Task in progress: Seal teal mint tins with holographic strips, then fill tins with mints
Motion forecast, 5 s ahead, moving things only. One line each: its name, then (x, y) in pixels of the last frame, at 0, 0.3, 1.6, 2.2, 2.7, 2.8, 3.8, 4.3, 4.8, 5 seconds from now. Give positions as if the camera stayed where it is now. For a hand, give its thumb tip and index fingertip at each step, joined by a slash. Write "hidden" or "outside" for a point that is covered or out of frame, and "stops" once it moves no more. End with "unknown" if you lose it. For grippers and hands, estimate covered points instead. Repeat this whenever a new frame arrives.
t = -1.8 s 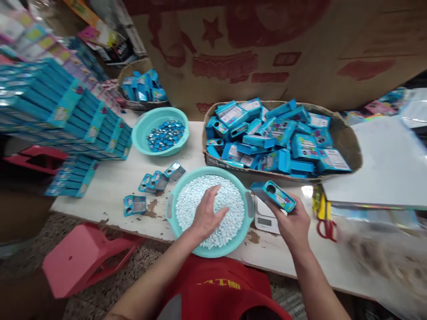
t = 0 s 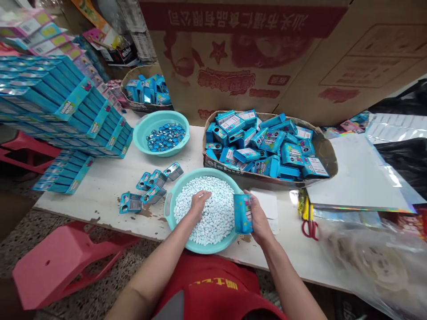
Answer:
teal mint tin: (243, 213) (211, 209) (221, 207) (221, 207) (233, 214) (237, 213) (219, 212) (221, 211) (221, 208) (218, 208)
right hand: (248, 199)/(241, 195) (208, 206)/(214, 194) (219, 212)/(221, 201) (221, 212)/(222, 202) (232, 217)/(238, 205) (239, 219)/(245, 208) (219, 215)/(222, 206) (220, 213)/(223, 204) (220, 210)/(223, 201) (218, 210)/(219, 202)

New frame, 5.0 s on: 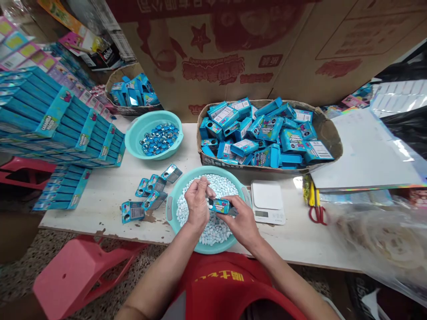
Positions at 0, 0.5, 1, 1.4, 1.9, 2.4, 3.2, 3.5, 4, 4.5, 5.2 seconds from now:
teal mint tin: (220, 206) (222, 206) (263, 198) (274, 192) stops
teal mint tin: (244, 148) (244, 148) (244, 148) (248, 145) (245, 189) (236, 215) (233, 209) (221, 210) (223, 209) (225, 206) (225, 204)
left hand: (205, 176)/(208, 186) (209, 175)/(209, 183) (211, 185)/(211, 185) (247, 152)/(250, 142) (234, 191)/(233, 180) (210, 211)/(209, 200) (207, 186)/(208, 191) (207, 184)/(209, 188) (210, 182)/(211, 188) (216, 181)/(216, 187) (213, 176)/(215, 181)
right hand: (219, 211)/(220, 201) (221, 211)/(223, 201) (266, 203)/(273, 195) (277, 192)/(287, 188) (262, 208)/(270, 190) (231, 209)/(229, 200) (228, 213)/(234, 204) (216, 214)/(219, 205) (215, 212)/(218, 201) (219, 209)/(221, 198) (217, 210)/(221, 198)

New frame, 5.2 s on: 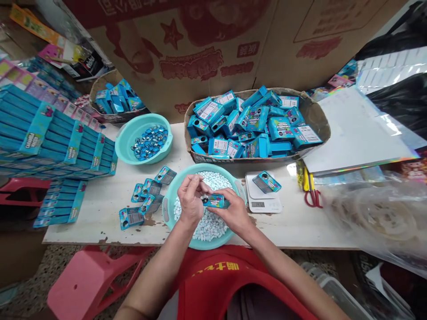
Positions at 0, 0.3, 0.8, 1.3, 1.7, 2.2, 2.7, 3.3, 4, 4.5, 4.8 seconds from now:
teal mint tin: (215, 201) (221, 200) (224, 197) (213, 206) (215, 207) (215, 207) (213, 202) (269, 230) (289, 227) (286, 225) (280, 227)
left hand: (197, 175)/(201, 180) (198, 171)/(201, 175) (211, 195)/(211, 196) (195, 182)/(195, 186) (197, 178)/(200, 185) (200, 175)/(203, 185) (198, 174)/(201, 182) (221, 192)/(220, 194) (264, 174)/(272, 175) (246, 175)/(243, 174) (201, 188)/(200, 185)
right hand: (208, 208)/(211, 195) (218, 206)/(222, 194) (220, 202)/(223, 190) (207, 208)/(209, 197) (210, 209)/(211, 200) (211, 210)/(213, 200) (207, 208)/(209, 197) (267, 235)/(271, 224) (289, 227)/(292, 220) (286, 227)/(289, 219) (279, 228)/(282, 221)

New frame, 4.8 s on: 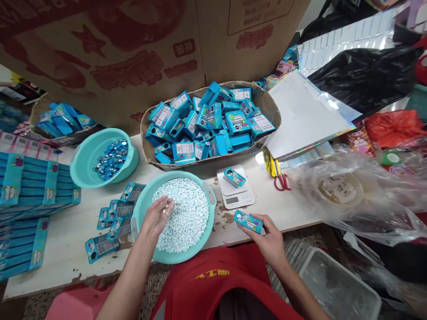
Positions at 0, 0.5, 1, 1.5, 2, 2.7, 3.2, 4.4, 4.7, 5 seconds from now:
teal mint tin: (234, 178) (234, 178) (236, 178) (102, 205) (86, 228) stops
teal mint tin: (249, 222) (245, 222) (257, 216) (238, 182) (237, 180) stops
left hand: (168, 201)/(165, 198) (197, 195)/(202, 196) (229, 176)/(240, 172) (93, 210)/(77, 201) (84, 226)/(72, 229) (193, 205)/(192, 208) unknown
right hand: (244, 225)/(248, 216) (241, 227)/(245, 217) (253, 219)/(257, 211) (231, 183)/(240, 174) (255, 203)/(260, 196) (242, 187)/(250, 179) (239, 182)/(248, 172) (266, 190)/(269, 186) (264, 195)/(266, 191) (250, 190)/(257, 182)

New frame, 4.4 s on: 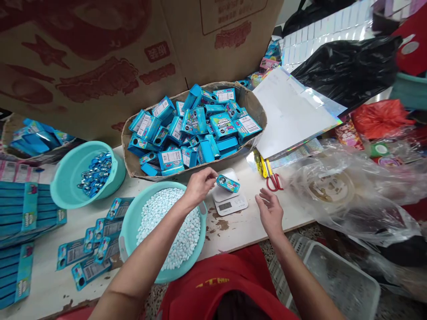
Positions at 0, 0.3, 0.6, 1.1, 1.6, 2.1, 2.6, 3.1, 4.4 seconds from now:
teal mint tin: (227, 184) (227, 184) (227, 184) (203, 204) (187, 216) (148, 236) (73, 235) (80, 236) (80, 236)
teal mint tin: hidden hidden (210, 152) (210, 152) (210, 152) (210, 152) (211, 152) (209, 175) (178, 223)
left hand: (214, 181)/(217, 180) (174, 207)/(176, 205) (164, 222)/(167, 217) (158, 208)/(176, 205) (171, 218)/(172, 212) (139, 250)/(138, 231) (68, 237)/(62, 238) (154, 233)/(147, 223) (121, 224)/(130, 223)
right hand: (257, 196)/(261, 190) (256, 201)/(258, 196) (241, 197)/(248, 187) (195, 213)/(199, 200) (181, 226)/(184, 211) (154, 241)/(158, 213) (191, 160)/(204, 146) (189, 193)/(198, 175) (161, 241)/(166, 225)

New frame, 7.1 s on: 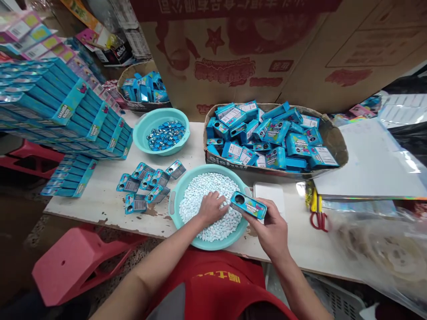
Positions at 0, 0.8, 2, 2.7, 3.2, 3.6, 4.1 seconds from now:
teal mint tin: (248, 207) (223, 211) (228, 211) (229, 212) (229, 209) (228, 205) (264, 205)
left hand: (227, 204)/(225, 202) (208, 177)/(209, 183) (215, 176)/(218, 190) (219, 176)/(219, 192) (219, 177)/(220, 193) (220, 176)/(222, 192) (220, 193)/(216, 190)
right hand: (243, 209)/(248, 198) (222, 214)/(223, 203) (226, 215)/(227, 204) (224, 215)/(227, 205) (226, 213)/(229, 203) (226, 210)/(229, 201) (263, 213)/(268, 201)

